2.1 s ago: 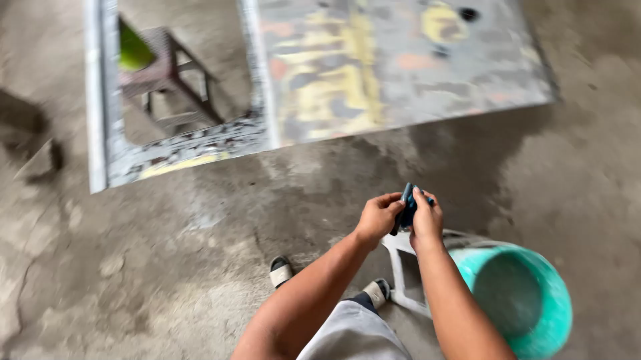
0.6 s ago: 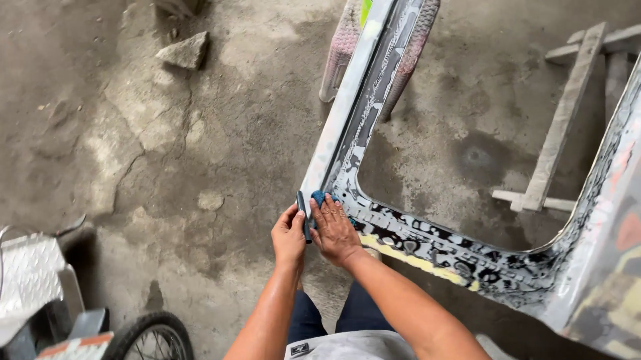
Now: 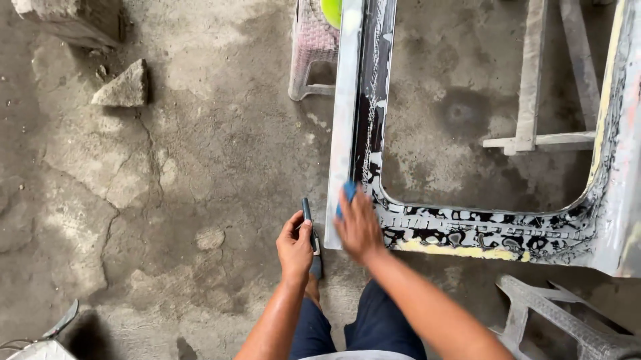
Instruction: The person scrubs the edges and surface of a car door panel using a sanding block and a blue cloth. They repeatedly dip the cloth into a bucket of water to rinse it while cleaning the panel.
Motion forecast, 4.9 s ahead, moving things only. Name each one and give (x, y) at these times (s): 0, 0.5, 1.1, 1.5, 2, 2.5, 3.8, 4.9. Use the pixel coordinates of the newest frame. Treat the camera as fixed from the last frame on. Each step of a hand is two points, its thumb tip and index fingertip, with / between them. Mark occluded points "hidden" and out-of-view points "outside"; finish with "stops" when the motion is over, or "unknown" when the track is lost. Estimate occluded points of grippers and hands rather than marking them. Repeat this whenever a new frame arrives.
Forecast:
dark sanding block: (307, 215) (307, 206) (314, 197) (310, 200) (323, 155) (319, 165) (323, 111) (319, 133)
blue cloth: (348, 197) (330, 128) (327, 65) (344, 160) (348, 101) (345, 103) (348, 99) (346, 104)
left hand: (307, 221)/(303, 212) (310, 214)/(303, 204) (320, 206)/(311, 192) (315, 209)/(306, 194) (322, 170)/(319, 151) (319, 179)/(315, 158) (325, 134)/(319, 111) (320, 148)/(315, 125)
right hand: (335, 216)/(344, 187) (324, 148)/(321, 135) (325, 83)/(321, 60) (333, 174)/(340, 149) (338, 120)/(343, 97) stops

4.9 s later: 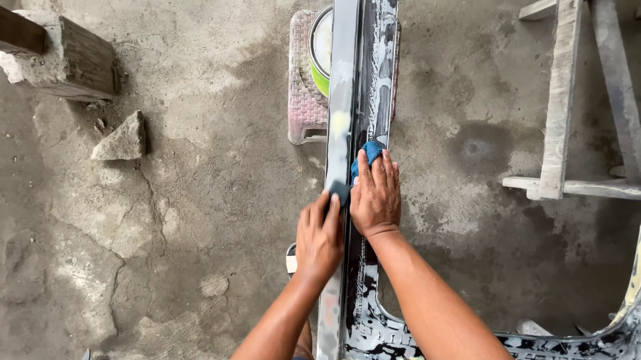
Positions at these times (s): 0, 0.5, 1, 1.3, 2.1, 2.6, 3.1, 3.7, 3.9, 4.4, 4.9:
dark sanding block: (338, 196) (339, 146) (340, 106) (340, 233) (342, 192) (332, 213) (339, 173) (338, 192) (339, 276) (347, 189) (345, 213)
blue cloth: (368, 158) (370, 155) (370, 158) (370, 161) (366, 186) (361, 190) (366, 186) (367, 188) (370, 184) (371, 242) (367, 241)
left hand: (338, 212)/(333, 188) (342, 165)/(334, 140) (340, 130)/(337, 104) (339, 252)/(335, 227) (342, 215)/(338, 186) (335, 230)/(330, 205) (338, 195)/(335, 165) (336, 216)/(334, 192) (336, 301)/(336, 276) (345, 217)/(342, 190) (344, 239)/(341, 210)
right hand: (355, 180)/(363, 150) (357, 180)/(365, 149) (357, 182)/(364, 152) (356, 186)/(365, 156) (352, 210)/(361, 179) (349, 212)/(358, 182) (355, 210)/(363, 180) (355, 212)/(362, 184) (359, 211)/(365, 181) (362, 268)/(364, 240) (361, 266)/(363, 242)

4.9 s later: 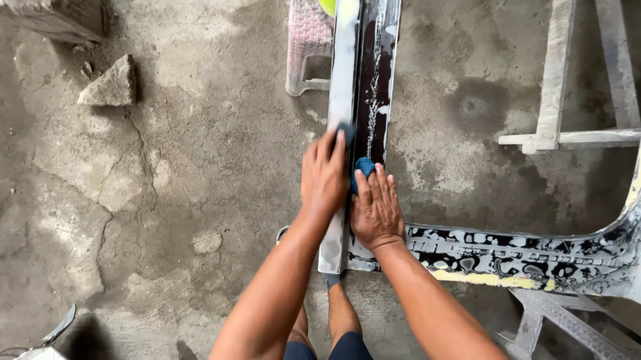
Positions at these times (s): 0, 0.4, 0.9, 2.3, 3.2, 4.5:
dark sanding block: (344, 136) (338, 228) (338, 150) (341, 234) (338, 187) (336, 190)
left hand: (341, 165)/(339, 132) (336, 252)/(334, 228) (335, 174)/(332, 145) (339, 259)/(335, 236) (337, 206)/(333, 184) (334, 210)/(331, 188)

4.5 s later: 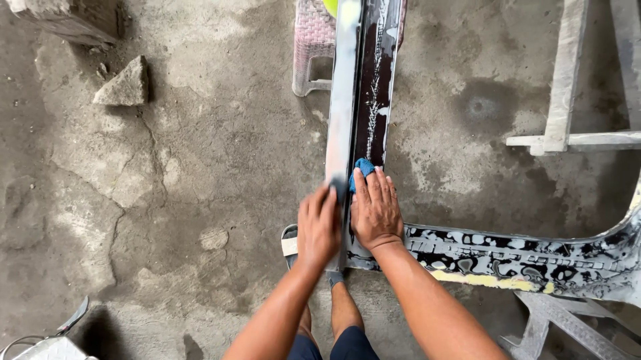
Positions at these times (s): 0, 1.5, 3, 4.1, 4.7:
dark sanding block: (337, 190) (332, 52) (337, 199) (325, 214) (391, 277)
blue cloth: (363, 171) (361, 100) (335, 57) (342, 220) (417, 276)
left hand: (335, 211)/(332, 189) (330, 80)/(327, 47) (340, 212)/(333, 191) (326, 229)/(319, 214) (391, 276)/(407, 259)
right hand: (355, 198)/(359, 168) (350, 126)/(356, 93) (328, 81)/(323, 60) (338, 246)/(329, 229) (435, 282)/(426, 276)

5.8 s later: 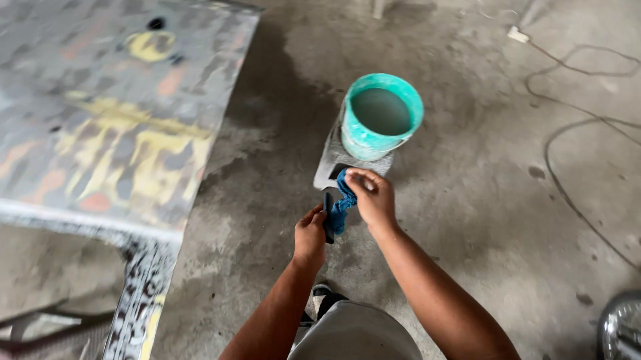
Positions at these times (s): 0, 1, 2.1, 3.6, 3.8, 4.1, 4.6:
dark sanding block: (327, 217) (443, 133) (500, 92) (640, 72) outside (531, 1) hidden
blue cloth: (343, 200) (494, 120) (550, 102) outside outside outside outside
left hand: (321, 212)/(324, 204) (444, 127)/(447, 124) (502, 86)/(502, 82) outside outside (544, 1)/outside outside
right hand: (346, 177)/(345, 173) (518, 156)/(533, 135) (541, 106)/(547, 99) outside outside outside outside

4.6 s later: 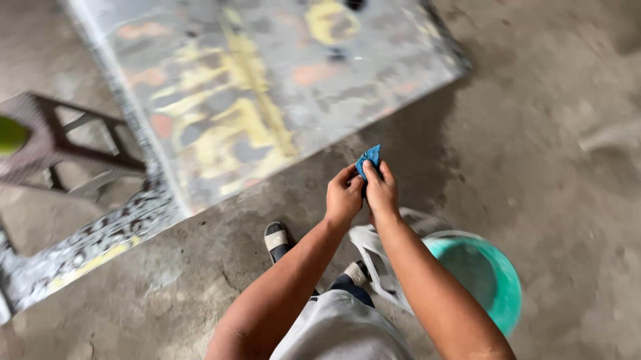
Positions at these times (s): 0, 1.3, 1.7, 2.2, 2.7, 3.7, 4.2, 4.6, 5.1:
dark sanding block: hidden (221, 74) (217, 73) (209, 78) (206, 79) (207, 59) (217, 44) (181, 30) (167, 43)
blue cloth: (369, 161) (226, 30) (184, 45) (175, 23) (202, 31) (216, 17) (217, 15) stops
left hand: (360, 176)/(362, 165) (226, 84)/(220, 75) (223, 80)/(215, 72) (214, 89)/(205, 77) (208, 93)/(202, 79) (205, 74)/(201, 59) (216, 59)/(212, 45) (193, 44)/(187, 30) (178, 59)/(165, 45)
right hand: (367, 163)/(364, 161) (232, 49)/(226, 31) (193, 59)/(184, 53) (179, 41)/(170, 28) (217, 55)/(206, 44) (225, 38)/(224, 23) stops

